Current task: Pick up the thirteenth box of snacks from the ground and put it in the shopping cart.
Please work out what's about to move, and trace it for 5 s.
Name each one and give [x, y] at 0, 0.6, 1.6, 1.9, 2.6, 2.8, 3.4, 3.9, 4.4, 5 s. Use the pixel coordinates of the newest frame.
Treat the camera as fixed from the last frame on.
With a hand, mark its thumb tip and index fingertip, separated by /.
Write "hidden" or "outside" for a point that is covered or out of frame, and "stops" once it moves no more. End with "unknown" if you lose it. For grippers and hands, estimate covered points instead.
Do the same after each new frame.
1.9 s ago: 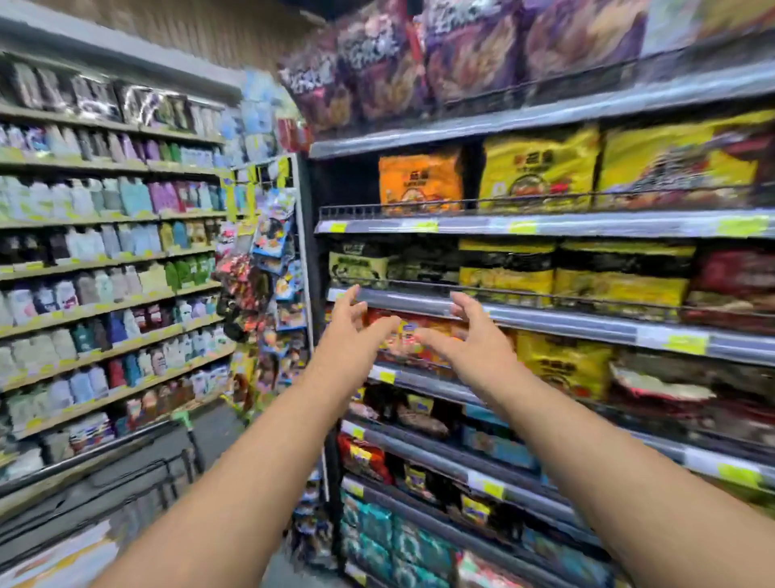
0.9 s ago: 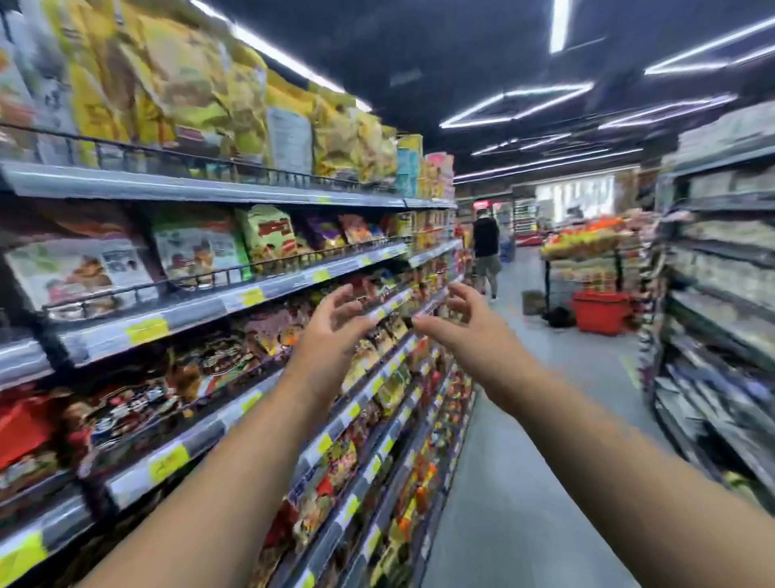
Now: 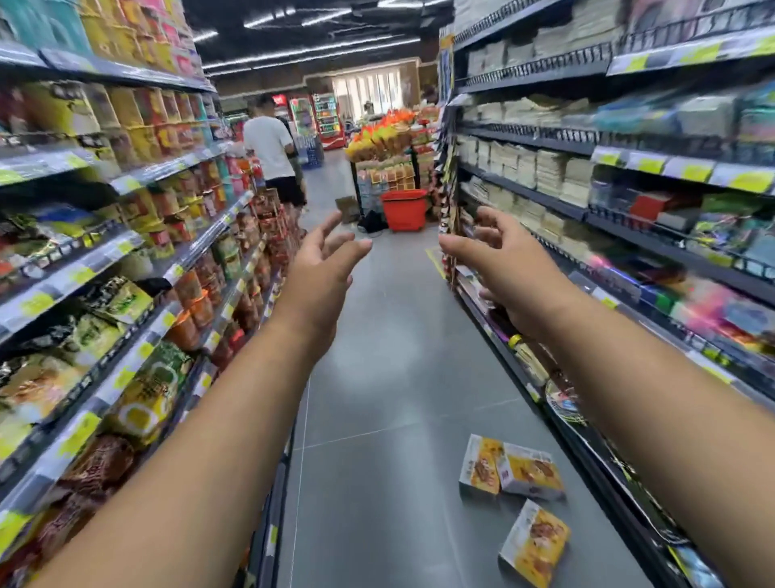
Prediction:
yellow and white snack box: [530, 470] [530, 470] [530, 470] [530, 470] [527, 471] [527, 471] [524, 386] [530, 269] [611, 190] hidden
left hand: [366, 239]/[344, 209] [459, 239]/[455, 223] [510, 358]/[505, 346] [513, 408]/[504, 395] [521, 460]/[502, 449] [516, 464]/[499, 448] [510, 380]/[498, 360] [510, 250]/[500, 232] [558, 162]/[551, 139] unknown
right hand: [442, 233]/[474, 205] [496, 248]/[529, 240] [541, 372]/[560, 368] [546, 424]/[567, 417] [536, 467]/[562, 464] [531, 468]/[546, 471] [534, 389]/[551, 391] [554, 267]/[578, 262] [631, 182]/[715, 163] unknown

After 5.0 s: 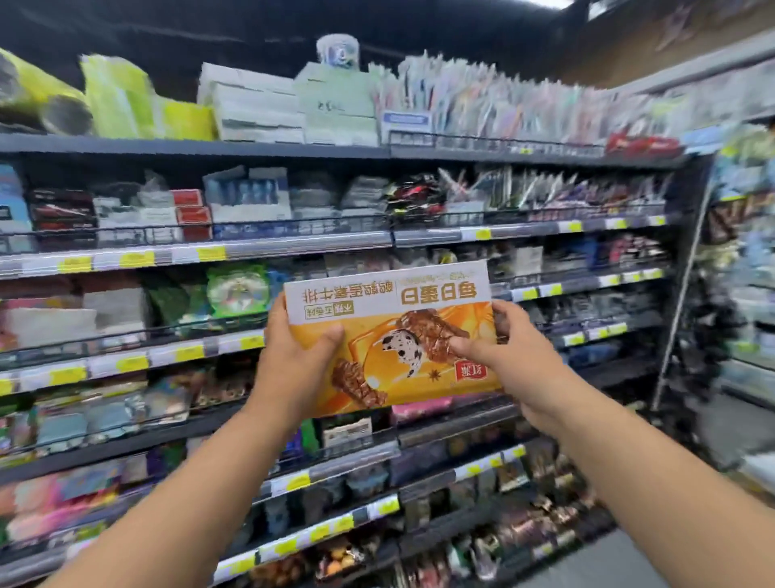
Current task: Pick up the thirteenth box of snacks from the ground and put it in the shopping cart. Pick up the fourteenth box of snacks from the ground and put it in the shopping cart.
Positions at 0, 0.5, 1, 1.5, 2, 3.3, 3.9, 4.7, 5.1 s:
yellow and white snack box: [394, 337] [714, 303] outside outside outside outside outside hidden hidden
left hand: [338, 326]/[304, 292] [669, 281]/[634, 253] outside outside outside outside outside unknown
right hand: [452, 336]/[481, 298] outside outside outside outside outside outside unknown

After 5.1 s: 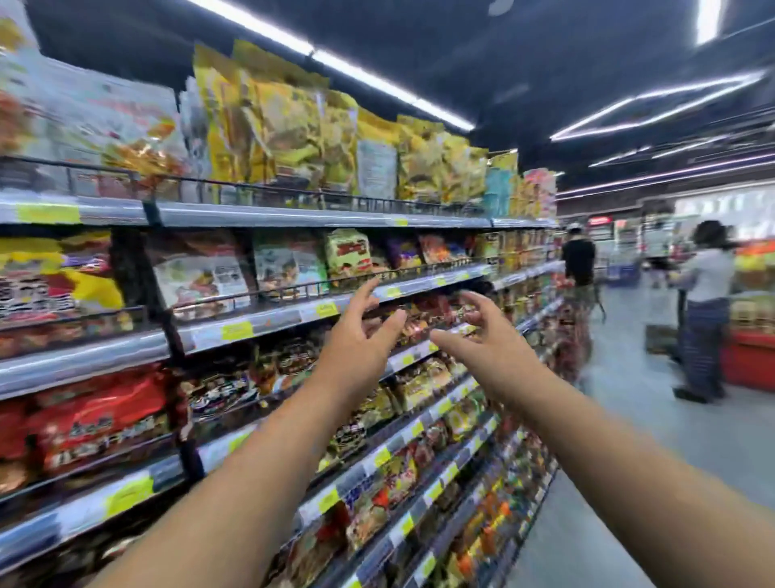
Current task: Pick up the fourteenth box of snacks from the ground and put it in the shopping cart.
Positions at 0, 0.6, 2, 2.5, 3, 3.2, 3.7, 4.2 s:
left hand: [406, 302]/[382, 271] [633, 288]/[610, 265] outside outside outside outside outside outside
right hand: [439, 322]/[469, 284] [689, 305]/[725, 277] outside outside outside outside outside outside

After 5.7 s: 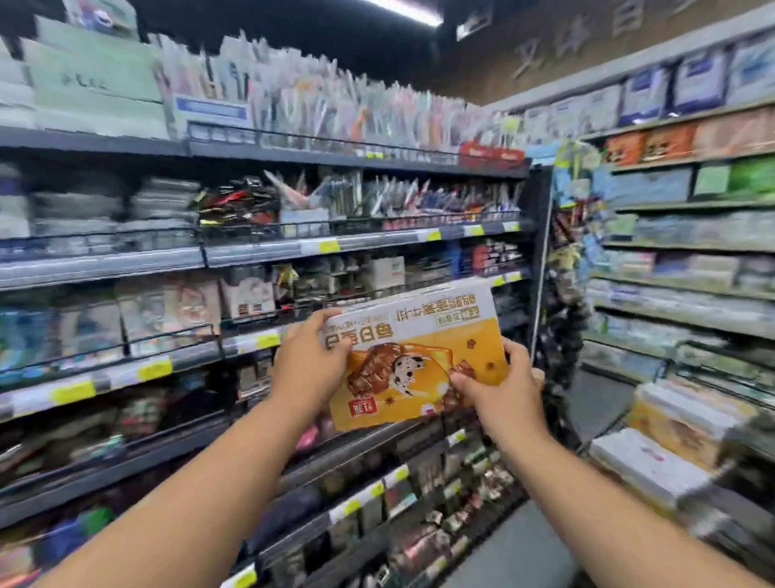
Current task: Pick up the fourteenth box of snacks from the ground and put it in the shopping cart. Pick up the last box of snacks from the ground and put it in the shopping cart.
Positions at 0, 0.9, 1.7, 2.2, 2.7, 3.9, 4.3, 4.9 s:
yellow and white snack box: [415, 354] [703, 377] [693, 422] [680, 434] [680, 429] hidden hidden hidden
left hand: [346, 335]/[337, 307] [653, 328]/[657, 312] [656, 381]/[662, 371] [649, 402]/[656, 394] [656, 396]/[660, 385] unknown
right hand: [449, 372]/[488, 340] [727, 376]/outside [703, 422]/[728, 429] [696, 437]/[713, 439] [702, 412]/[731, 425] unknown

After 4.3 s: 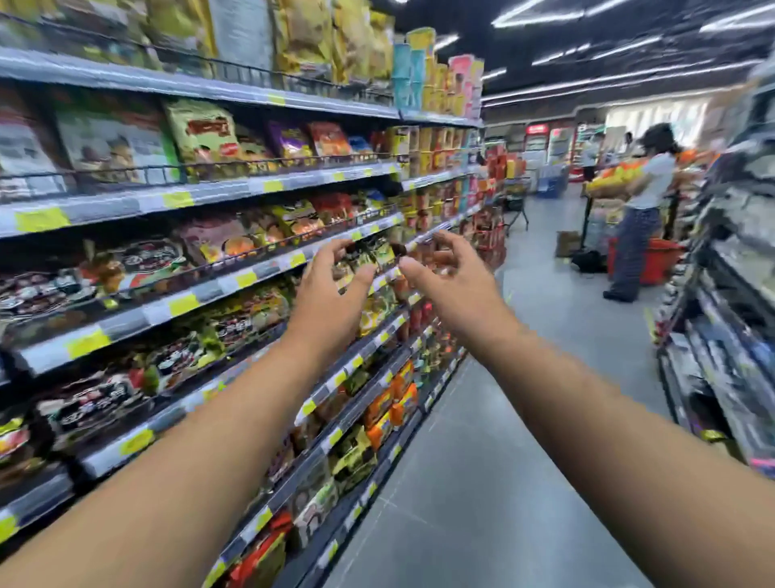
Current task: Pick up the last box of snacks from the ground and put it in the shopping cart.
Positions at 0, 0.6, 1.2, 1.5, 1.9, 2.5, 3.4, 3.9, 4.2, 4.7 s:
yellow and white snack box: hidden outside outside outside outside outside [699, 442] outside outside hidden
left hand: [378, 255]/[360, 232] [602, 284]/[596, 269] [663, 383]/[664, 371] [640, 468]/[640, 455] [609, 550]/[605, 539] outside [671, 441]/[672, 430] [771, 324]/outside outside unknown
right hand: [408, 254]/[435, 227] [621, 287]/[654, 281] [678, 403]/[714, 409] [672, 493]/[706, 502] [662, 587]/outside outside [726, 444]/outside outside outside unknown

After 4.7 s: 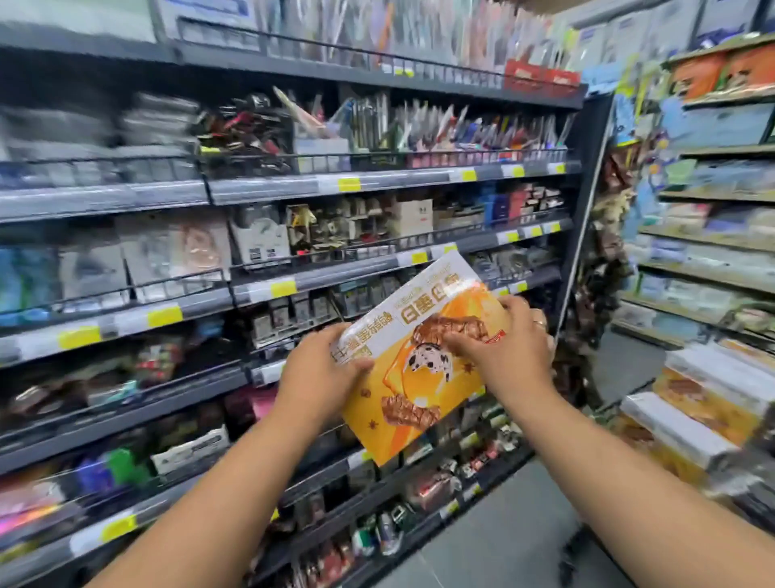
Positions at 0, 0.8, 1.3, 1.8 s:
yellow and white snack box: [421, 356] [727, 337] [732, 361] [715, 373]
left hand: [371, 354]/[355, 321] [689, 315]/[691, 293] [696, 345]/[708, 328] [682, 362]/[692, 356]
right hand: [444, 328]/[491, 298] [759, 339]/outside [747, 375]/outside [720, 402]/[764, 421]

